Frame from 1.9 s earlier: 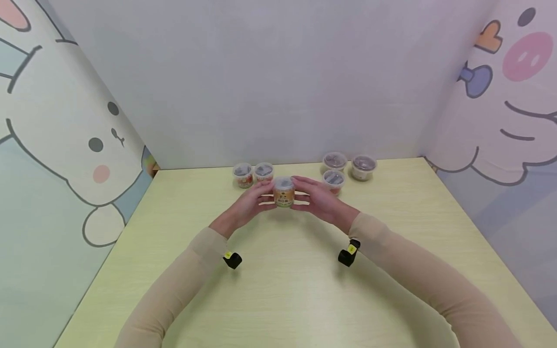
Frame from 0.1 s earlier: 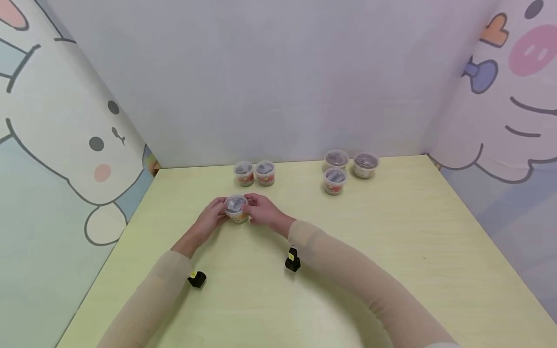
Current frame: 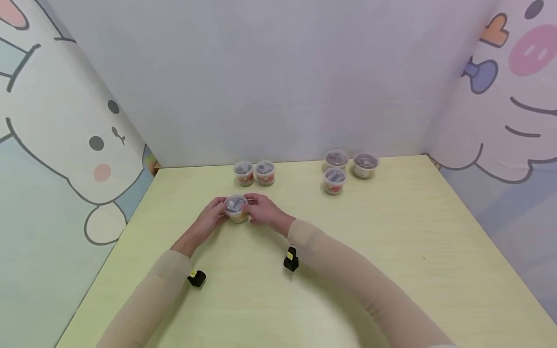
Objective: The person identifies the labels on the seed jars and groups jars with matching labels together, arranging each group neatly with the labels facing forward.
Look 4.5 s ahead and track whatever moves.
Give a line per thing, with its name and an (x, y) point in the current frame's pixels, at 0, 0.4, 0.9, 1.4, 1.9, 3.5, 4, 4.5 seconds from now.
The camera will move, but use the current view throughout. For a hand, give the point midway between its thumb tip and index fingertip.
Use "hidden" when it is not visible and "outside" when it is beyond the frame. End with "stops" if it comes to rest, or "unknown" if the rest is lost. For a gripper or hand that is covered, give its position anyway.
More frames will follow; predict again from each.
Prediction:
left hand: (227, 202) (226, 203) (226, 203) (224, 196) (253, 181) (368, 159) unknown
right hand: (239, 202) (238, 201) (238, 201) (242, 198) (276, 203) (378, 153) (379, 157) (383, 161)

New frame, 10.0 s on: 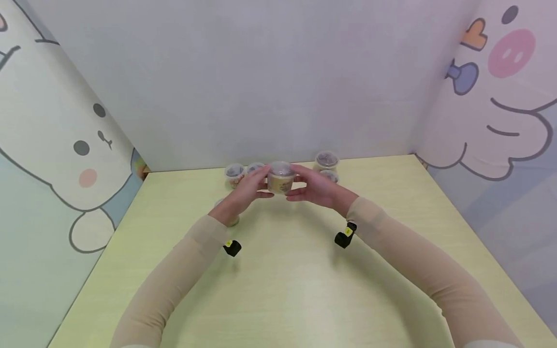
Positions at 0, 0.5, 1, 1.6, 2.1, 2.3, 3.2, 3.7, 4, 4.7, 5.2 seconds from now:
wide seed jar with yellow label: (280, 178) (278, 180) (277, 182) (275, 182) (271, 182) (267, 182) (253, 197) (251, 207) (249, 208) (251, 210) (253, 212)
left hand: (272, 167) (271, 168) (271, 170) (267, 170) (263, 172) (259, 172) (245, 191) (243, 200) stops
right hand: (289, 167) (286, 167) (284, 168) (283, 166) (278, 168) (274, 169) (260, 185) (256, 195) (254, 198) (255, 199) (269, 191)

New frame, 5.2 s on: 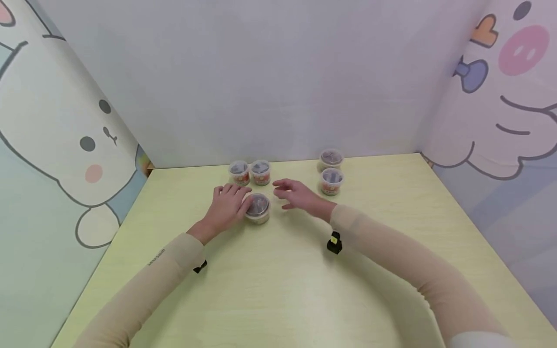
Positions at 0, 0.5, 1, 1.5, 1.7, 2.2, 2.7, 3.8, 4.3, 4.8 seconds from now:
small seed jar with red label: (331, 182) (331, 182) (331, 182) (334, 180) (333, 181) (333, 181) (334, 182) (310, 183) (299, 184) (301, 182)
left hand: (251, 196) (291, 186) (323, 175) (330, 174) (331, 174) (330, 174) (330, 179) (303, 175) (292, 177) (293, 175)
right hand: (274, 189) (324, 163) (339, 168) (340, 173) (340, 173) (341, 173) (342, 174) (318, 172) (308, 176) (309, 173)

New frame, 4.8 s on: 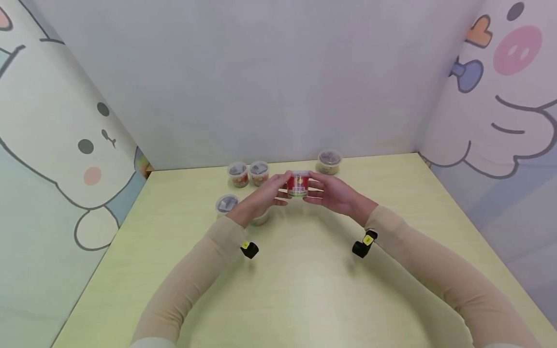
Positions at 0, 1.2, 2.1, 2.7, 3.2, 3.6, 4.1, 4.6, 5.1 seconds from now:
small seed jar with red label: (298, 184) (295, 181) (290, 168) (282, 168) (281, 172) stops
left hand: (291, 175) (289, 172) (285, 160) (279, 165) (279, 175) (277, 169) (273, 168) (274, 168) (280, 164)
right hand: (307, 174) (304, 172) (298, 159) (288, 159) (287, 164) (288, 165) (288, 165) (288, 165) (298, 158)

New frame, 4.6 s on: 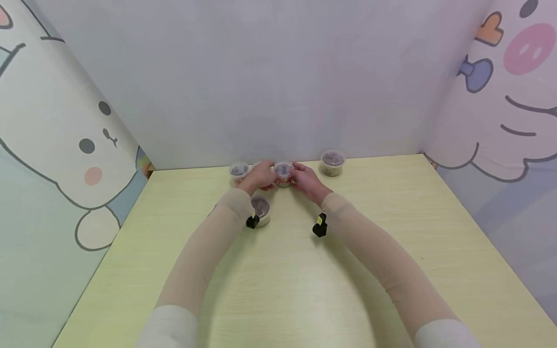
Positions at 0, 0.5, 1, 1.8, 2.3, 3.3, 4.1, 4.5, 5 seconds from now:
wide seed jar with yellow label: (332, 162) (332, 162) (332, 162) (332, 162) (331, 162) (332, 167) (322, 171) (314, 177) (311, 180)
left hand: (276, 169) (282, 164) (306, 153) (322, 157) (325, 159) (324, 159) (314, 159) (307, 164) (303, 168)
right hand: (290, 166) (300, 158) (327, 143) (342, 148) (343, 151) (343, 157) (333, 158) (325, 164) (321, 168)

